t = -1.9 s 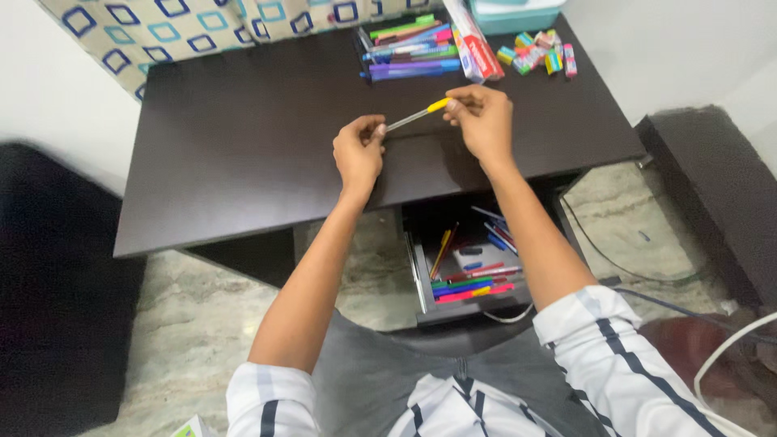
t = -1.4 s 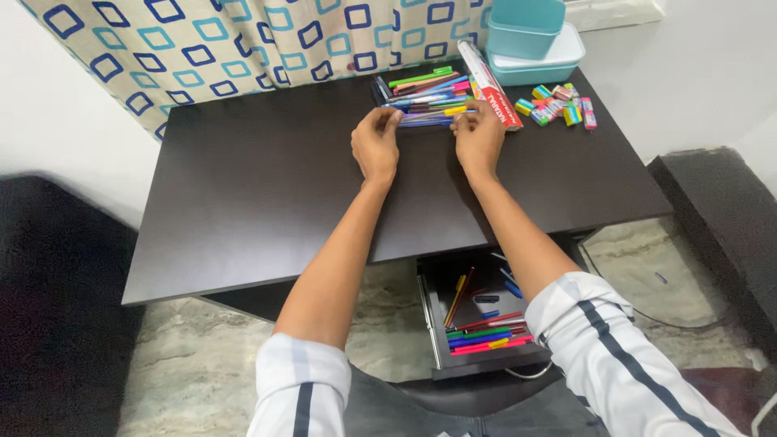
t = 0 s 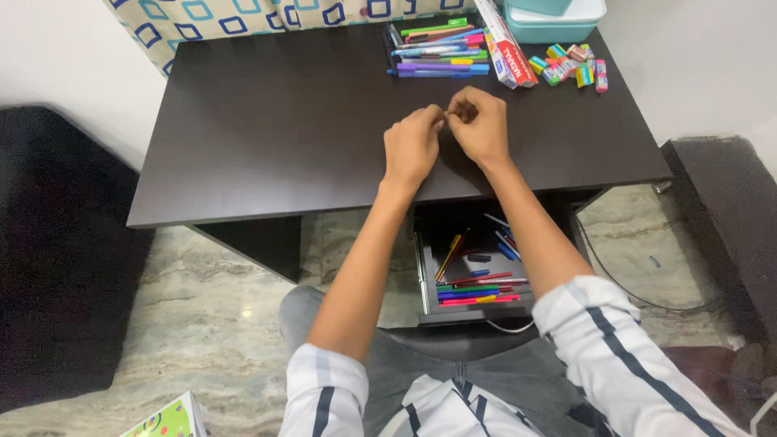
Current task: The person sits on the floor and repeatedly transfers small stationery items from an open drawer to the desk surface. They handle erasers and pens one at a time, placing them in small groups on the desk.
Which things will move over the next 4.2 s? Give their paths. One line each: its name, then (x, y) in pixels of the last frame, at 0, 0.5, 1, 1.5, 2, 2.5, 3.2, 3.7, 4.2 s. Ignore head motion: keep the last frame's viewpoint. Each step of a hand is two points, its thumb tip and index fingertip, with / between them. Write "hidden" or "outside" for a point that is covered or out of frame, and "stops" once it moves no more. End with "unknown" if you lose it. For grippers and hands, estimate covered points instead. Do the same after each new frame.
slim white pen: hidden hidden hidden hidden hidden hidden hidden (467, 259) (549, 220)
left hand: (440, 119)/(440, 117) (506, 199)/(504, 190) (470, 240)/(464, 228) (463, 245)/(458, 227) (460, 252)/(462, 250) (423, 241)/(425, 234) (429, 242)/(433, 235) (463, 249)/(461, 235) (499, 227)/(497, 236)
right hand: (452, 114)/(454, 111) (505, 182)/(516, 177) (552, 249)/(548, 238) (517, 235)/(517, 214) (457, 241)/(447, 226) (439, 257)/(435, 224) (437, 255)/(430, 226) (489, 242)/(493, 231) (598, 212)/(604, 204)

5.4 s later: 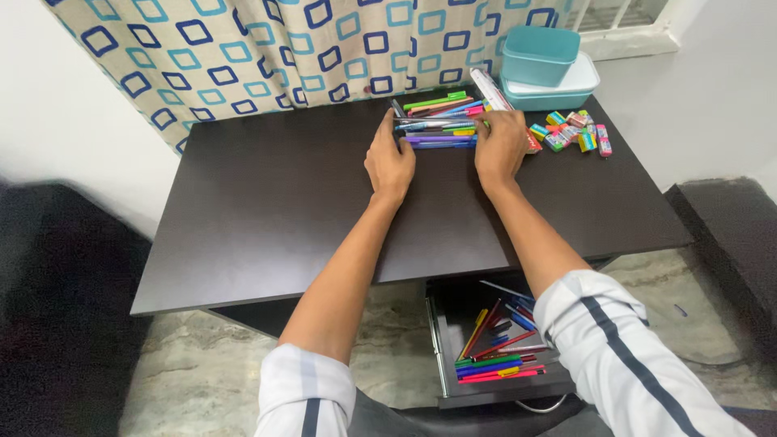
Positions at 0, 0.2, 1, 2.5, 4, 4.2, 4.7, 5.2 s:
white pen with blue cap: (506, 290) (506, 290) (506, 290) (504, 279) (515, 216) (475, 182) (445, 132) (442, 117)
left hand: (400, 140)/(389, 108) (398, 136)/(388, 113) (417, 154)/(407, 135) (474, 282)/(475, 269) (487, 227)/(480, 218) (451, 189)/(443, 184) (405, 141)/(405, 132) (405, 128)/(406, 118)
right hand: (477, 124)/(480, 118) (476, 121)/(477, 115) (472, 125)/(470, 119) (539, 291)/(534, 278) (555, 211)/(558, 199) (513, 174)/(519, 167) (475, 137)/(480, 134) (474, 115)/(478, 110)

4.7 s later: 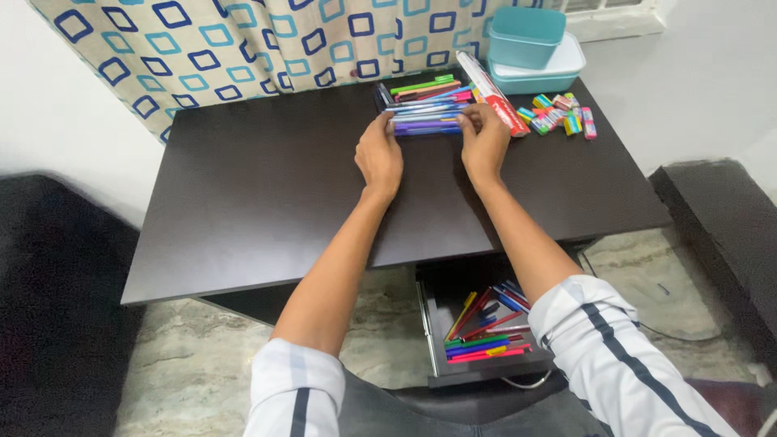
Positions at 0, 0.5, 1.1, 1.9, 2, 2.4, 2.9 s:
white pen with blue cap: (430, 112) (427, 97) (420, 99) (409, 108) (409, 108) hidden hidden
left hand: (390, 122)/(391, 114) (390, 109)/(392, 100) (383, 118)/(388, 102) (448, 201)/(450, 190) (461, 217)/(464, 205) (494, 279)/(495, 269) (469, 288)/(465, 267)
right hand: (460, 117)/(465, 114) (460, 95)/(463, 91) (457, 98)/(454, 87) (448, 183)/(443, 176) (462, 199)/(457, 191) (525, 257)/(522, 250) (524, 281)/(524, 270)

